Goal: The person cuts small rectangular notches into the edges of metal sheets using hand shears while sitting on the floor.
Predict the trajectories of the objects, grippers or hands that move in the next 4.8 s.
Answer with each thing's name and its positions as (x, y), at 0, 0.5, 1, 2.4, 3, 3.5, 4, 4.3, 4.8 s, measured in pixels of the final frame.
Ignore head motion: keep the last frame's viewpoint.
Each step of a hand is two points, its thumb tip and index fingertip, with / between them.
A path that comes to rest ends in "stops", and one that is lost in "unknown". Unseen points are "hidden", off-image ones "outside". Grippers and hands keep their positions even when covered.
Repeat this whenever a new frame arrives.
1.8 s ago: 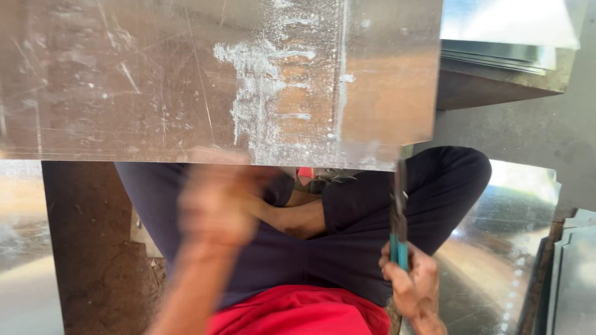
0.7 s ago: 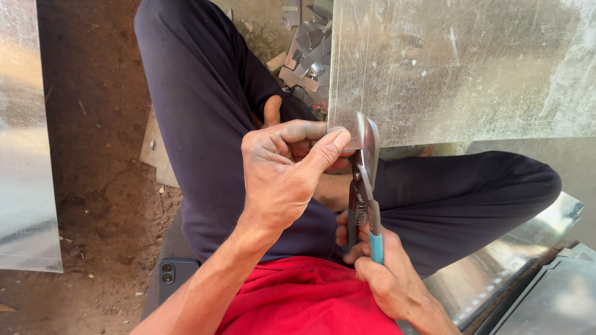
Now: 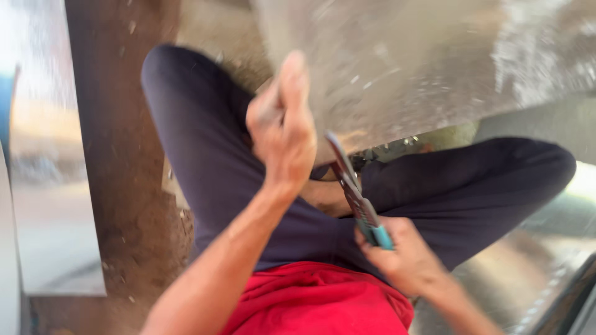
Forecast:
teal-handled metal shears: (356, 194) (425, 210) (428, 201) (369, 257) (369, 257) (369, 257) (369, 247) (377, 236) (437, 203)
metal sheet with white stains: (428, 65) (356, 62) (380, 61) outside (497, 105) (491, 253) (527, 213) stops
left hand: (301, 69)/(300, 112) (441, 150)/(440, 142) (449, 144)/(435, 112) (162, 39)/(179, 36) (348, 146)/(376, 109) (483, 217)/(468, 214) (485, 47)/(504, 10) outside (210, 77)/(217, 64)
right hand: (365, 246)/(364, 243) (404, 276)/(386, 230) (406, 260)/(391, 230) (480, 158)/(443, 133) (502, 314)/(498, 307) outside (403, 271)/(408, 268) (377, 262)/(395, 244) (424, 231)/(428, 218)

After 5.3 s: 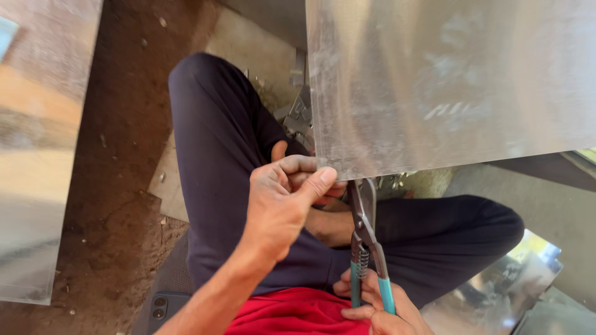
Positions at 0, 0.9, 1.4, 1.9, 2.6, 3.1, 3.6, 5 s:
teal-handled metal shears: (367, 237) (369, 238) (369, 235) (434, 275) (439, 244) (470, 271) (443, 264) (364, 210)
shiny metal sheet: (452, 84) (415, 101) (426, 106) (361, 111) (368, 125) (352, 103) (393, 95) (440, 105)
left hand: (328, 173)/(328, 170) (328, 175)/(331, 172) (334, 103)/(324, 145) (434, 202)/(436, 199) (449, 195)/(449, 187) (489, 204)/(478, 203) (181, 90)/(218, 71) (342, 123)/(336, 143)
right hand: (377, 312)/(348, 272) (383, 318)/(360, 278) (379, 299)/(374, 293) (394, 329)/(390, 282) (406, 291)/(396, 279) (443, 306)/(439, 295) (410, 309)/(404, 297) (361, 274)/(354, 269)

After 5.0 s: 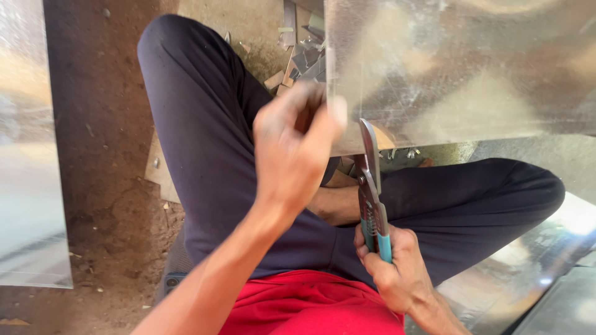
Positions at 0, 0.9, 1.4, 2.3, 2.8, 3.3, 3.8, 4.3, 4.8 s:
teal-handled metal shears: (372, 191) (417, 232) (420, 230) (426, 241) (402, 211) (348, 193) (349, 192) (360, 192) (422, 243)
shiny metal sheet: (461, 70) (391, 70) (406, 80) (351, 27) (522, 29) (457, 42) (428, 39) (463, 51) (371, 48)
left hand: (337, 100)/(332, 124) (461, 185)/(438, 136) (466, 192)/(460, 168) outside (404, 92)/(402, 103) (305, 130)/(308, 122) (309, 131)/(313, 123) (358, 18)/(334, 74) (436, 161)/(437, 156)
right hand: (370, 257)/(363, 252) (387, 292)/(381, 239) (388, 274)/(383, 262) (401, 285)/(395, 273) (386, 272)/(374, 258) (348, 281)/(324, 226) (345, 276)/(328, 228) (352, 260)/(349, 256) (391, 294)/(380, 249)

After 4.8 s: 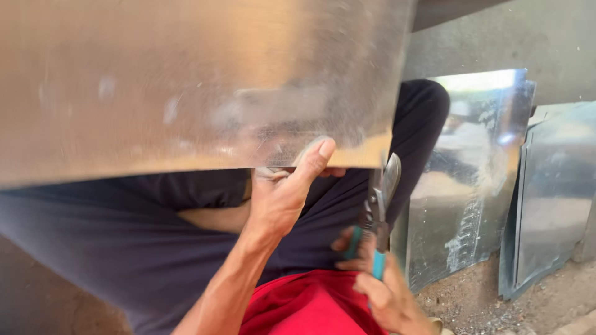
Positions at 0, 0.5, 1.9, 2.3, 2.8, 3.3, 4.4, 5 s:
teal-handled metal shears: (378, 216) (359, 196) (373, 194) (295, 197) (291, 193) (295, 188) (365, 185) (367, 188)
shiny metal sheet: (200, 88) (213, 107) (166, 97) (302, 64) (295, 77) (288, 69) (226, 81) (222, 78)
left hand: (320, 147)/(323, 140) (339, 146)/(338, 135) outside/(6, 161) (214, 159)/(223, 153) (216, 166)/(224, 160) (176, 77)/(195, 128) (349, 136)/(351, 131) (355, 135)/(356, 132)
right hand: (363, 279)/(345, 238) (347, 262)/(333, 220) (370, 247)/(359, 242) (316, 273)/(286, 239) (311, 264)/(292, 248) (322, 251)/(319, 248) (352, 252)/(340, 213) (354, 230)/(357, 219)

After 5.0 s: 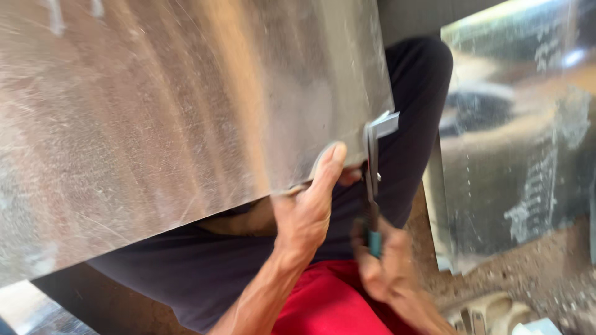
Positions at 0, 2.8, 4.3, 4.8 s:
teal-handled metal shears: (372, 191) hidden (237, 185) (276, 193)
shiny metal sheet: (186, 112) (496, 116) stops
shiny scratched metal sheet: hidden outside (61, 73) (122, 53)
left hand: (338, 149)/(342, 142) (41, 170)/outside (98, 195)/(109, 185) (94, 147)/(138, 166)

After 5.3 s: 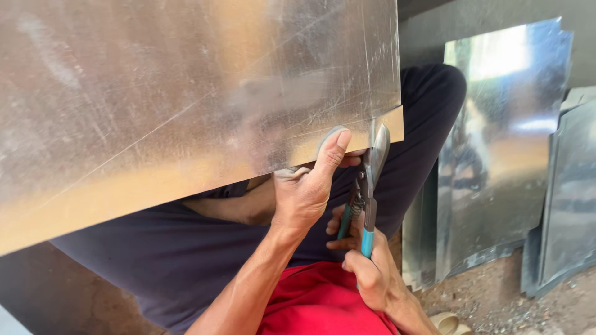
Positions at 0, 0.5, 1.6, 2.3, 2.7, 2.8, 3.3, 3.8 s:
teal-handled metal shears: (367, 191) (367, 179) (344, 193) (277, 195) (284, 197) (289, 196) (373, 199) (376, 181)
shiny scratched metal sheet: (196, 98) (191, 104) (287, 46) (242, 82) (249, 81) (263, 81) (176, 69) (226, 64)
left hand: (342, 140)/(345, 129) (338, 139)/(339, 125) (148, 185)/(153, 172) (190, 180)/(195, 174) (175, 145)/(184, 172) (150, 99)/(171, 146) (318, 139)/(323, 138) (360, 131)/(353, 115)
right hand: (352, 256)/(336, 214) (358, 243)/(345, 228) (351, 253)/(336, 240) (298, 274)/(278, 242) (302, 260)/(299, 259) (307, 258)/(307, 259) (359, 267)/(340, 226) (362, 250)/(348, 209)

